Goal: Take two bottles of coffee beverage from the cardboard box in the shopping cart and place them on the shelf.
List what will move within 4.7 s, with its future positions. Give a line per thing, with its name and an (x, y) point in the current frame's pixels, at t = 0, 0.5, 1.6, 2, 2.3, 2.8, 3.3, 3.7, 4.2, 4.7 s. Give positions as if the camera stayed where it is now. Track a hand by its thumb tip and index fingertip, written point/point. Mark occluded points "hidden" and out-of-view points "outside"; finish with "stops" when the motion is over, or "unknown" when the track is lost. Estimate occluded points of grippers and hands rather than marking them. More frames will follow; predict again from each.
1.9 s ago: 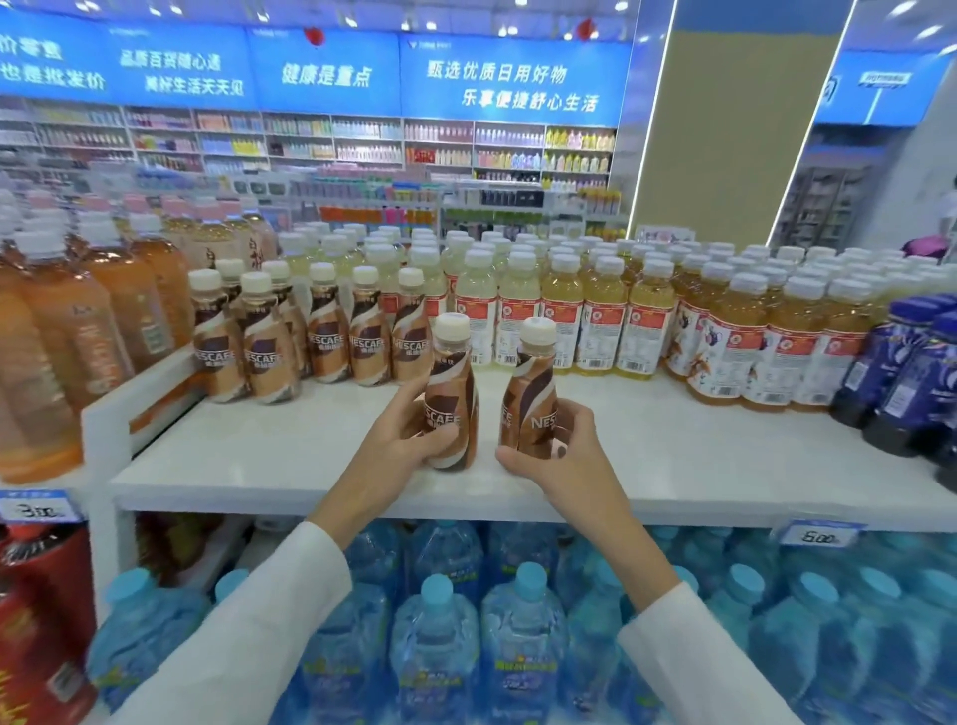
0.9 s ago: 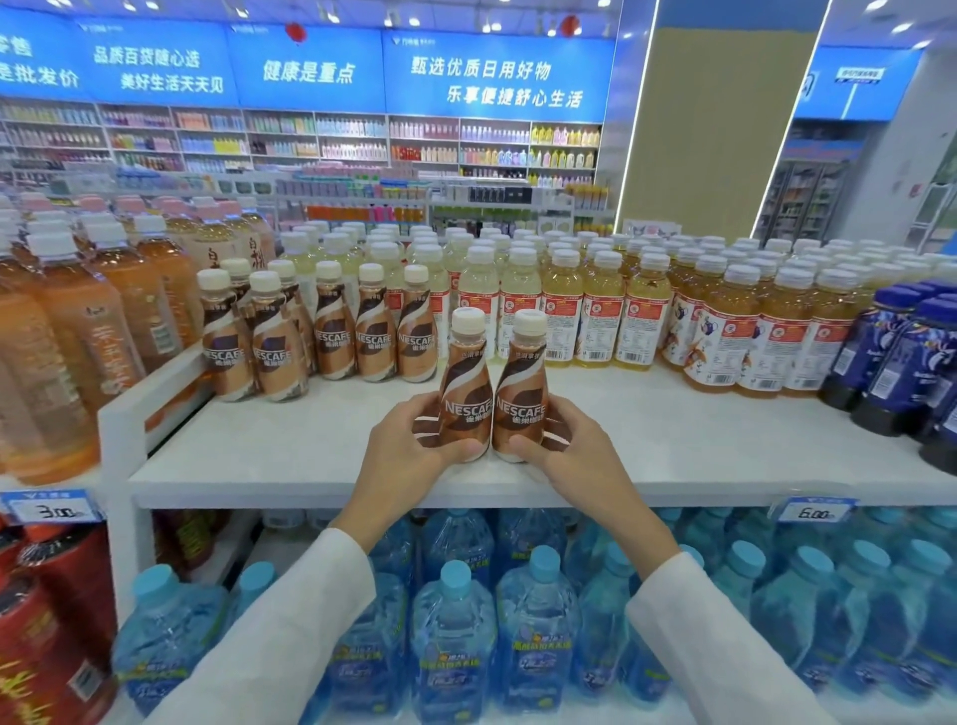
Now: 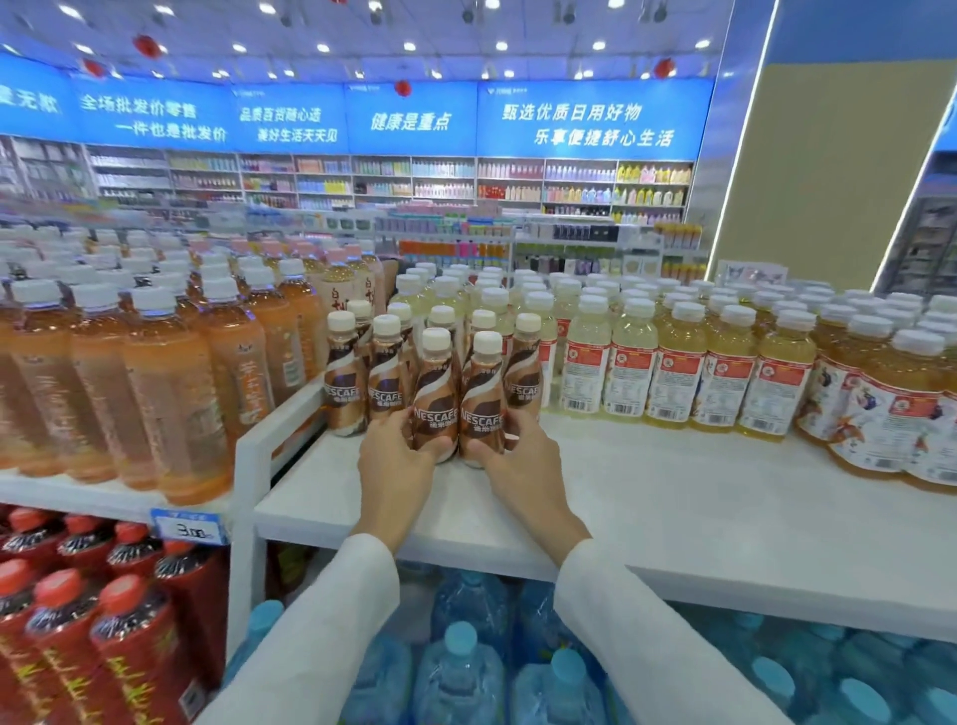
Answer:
left hand: (451, 439)/(425, 416) (439, 423)/(414, 407) (400, 478)/(379, 462) outside outside outside outside outside unknown
right hand: (468, 442)/(490, 414) (462, 432)/(487, 404) (490, 497)/(497, 471) outside/(397, 714) outside outside outside outside outside outside

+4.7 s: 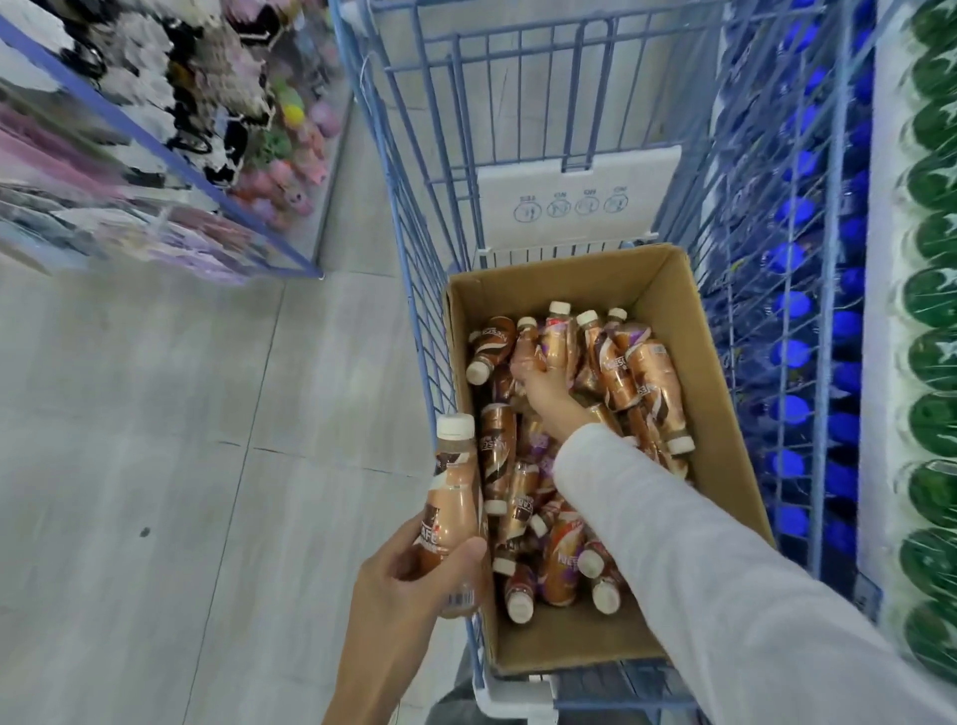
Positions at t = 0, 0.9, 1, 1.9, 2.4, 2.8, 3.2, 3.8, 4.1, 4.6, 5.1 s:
brown Nescafe coffee bottle: (525, 356) outside hidden hidden hidden hidden hidden hidden hidden hidden hidden
right hand: (513, 358)/(535, 372) outside unknown

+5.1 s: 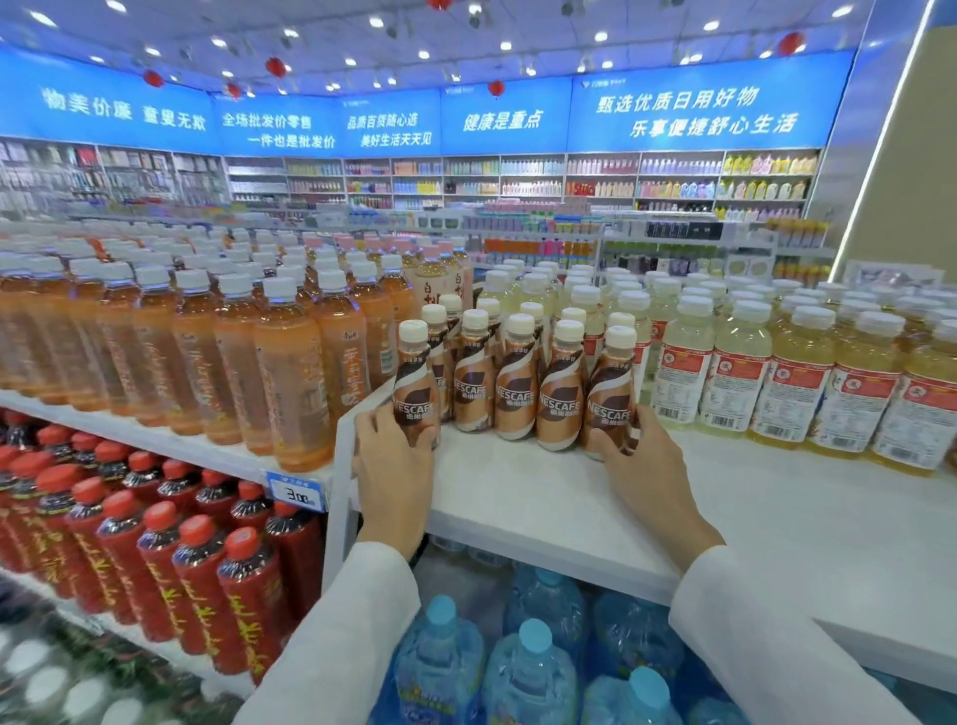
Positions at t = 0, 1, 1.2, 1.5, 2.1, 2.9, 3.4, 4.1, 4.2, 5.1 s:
left hand: (431, 427)/(397, 405) (417, 465)/(381, 440) (386, 552)/(358, 525) outside outside outside outside outside outside outside
right hand: (593, 430)/(619, 402) (606, 472)/(629, 439) (584, 548)/(594, 501) outside/(410, 690) outside outside outside outside outside outside

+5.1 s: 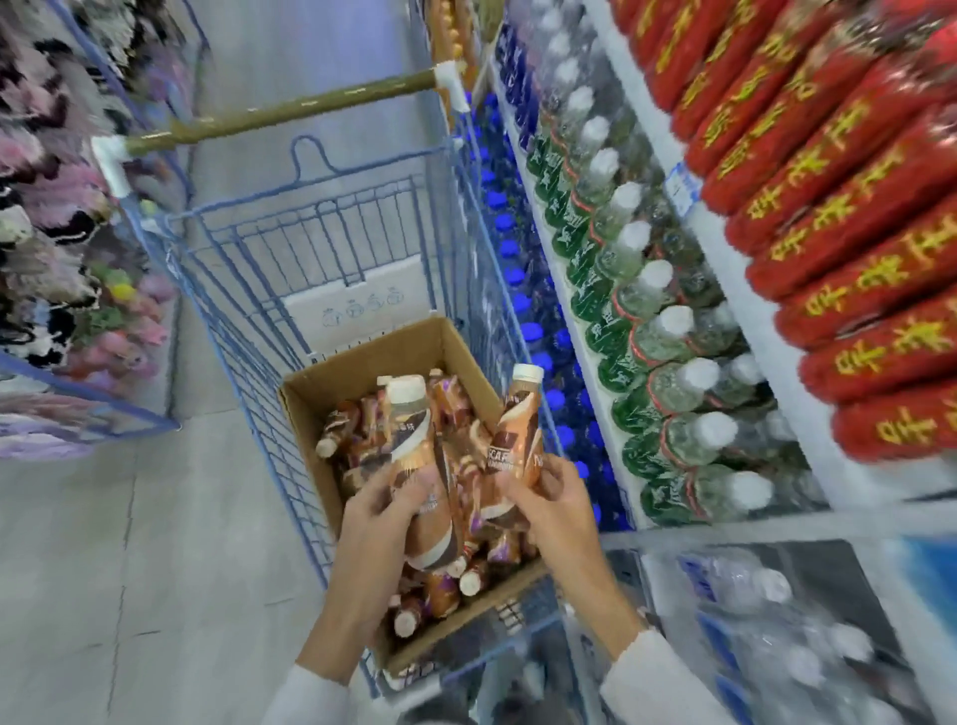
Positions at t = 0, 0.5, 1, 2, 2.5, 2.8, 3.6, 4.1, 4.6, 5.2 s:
brown Nescafe coffee bottle: (420, 475) outside hidden hidden hidden hidden hidden hidden hidden hidden
brown Nescafe coffee bottle: (513, 448) outside hidden hidden hidden hidden hidden hidden hidden hidden
left hand: (435, 467)/(442, 460) outside unknown
right hand: (493, 477)/(522, 457) outside unknown

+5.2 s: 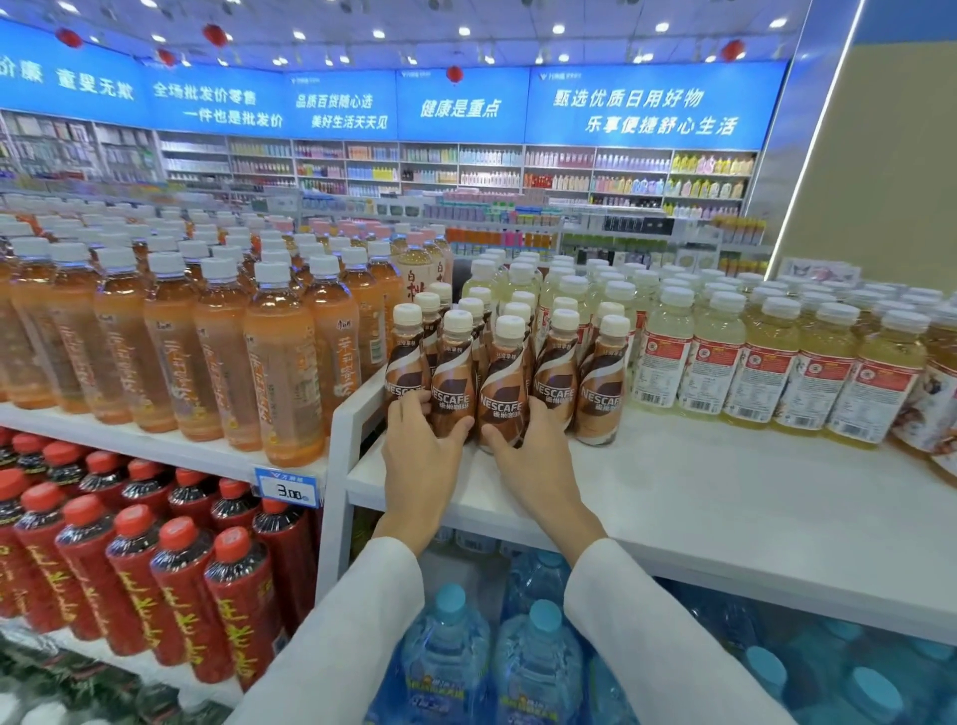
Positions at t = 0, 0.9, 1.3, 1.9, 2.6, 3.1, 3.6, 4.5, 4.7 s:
left hand: (469, 415)/(432, 392) (470, 426)/(433, 398) (440, 547)/(405, 518) outside outside outside outside outside outside
right hand: (484, 423)/(514, 401) (487, 433)/(522, 405) (520, 550)/(519, 502) outside outside outside outside outside outside

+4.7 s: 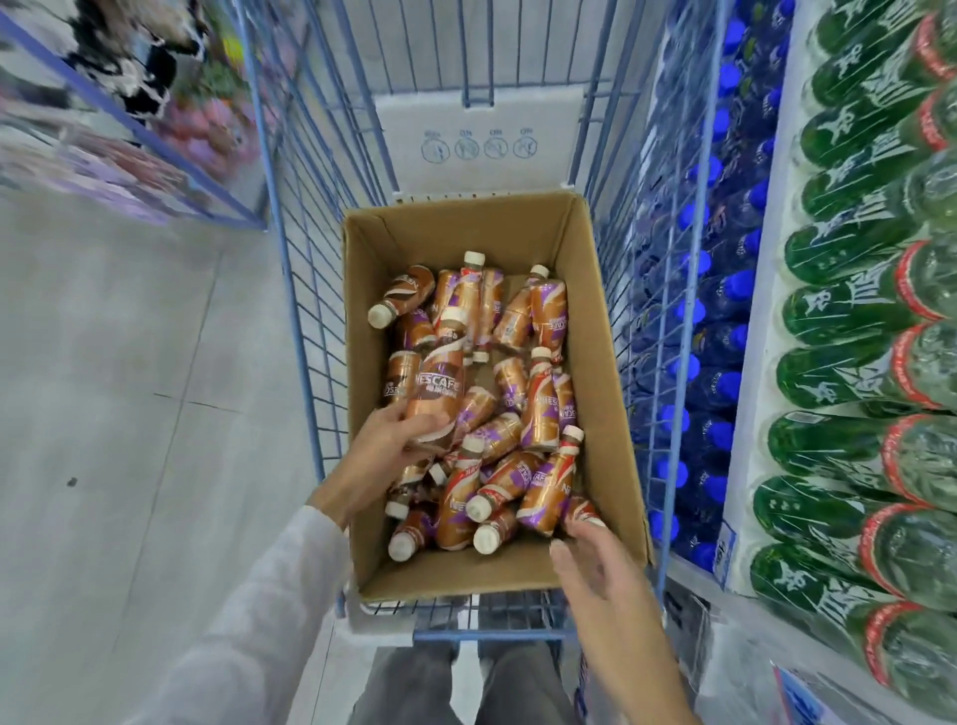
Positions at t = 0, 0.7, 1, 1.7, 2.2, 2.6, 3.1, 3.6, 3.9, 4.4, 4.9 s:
brown Nescafe coffee bottle: (438, 386) (298, 464) (282, 469) (335, 419) (566, 465) hidden hidden hidden hidden hidden hidden
brown Nescafe coffee bottle: (399, 380) (402, 409) (406, 406) (474, 403) (775, 606) hidden hidden hidden hidden hidden hidden
left hand: (448, 428)/(440, 409) (305, 528)/(315, 481) (285, 529)/(300, 484) (325, 525)/(350, 441) outside/(581, 530) unknown
right hand: (544, 534)/(549, 511) (379, 357)/(397, 365) (384, 361)/(414, 363) (490, 443)/(485, 418) outside/(742, 625) unknown

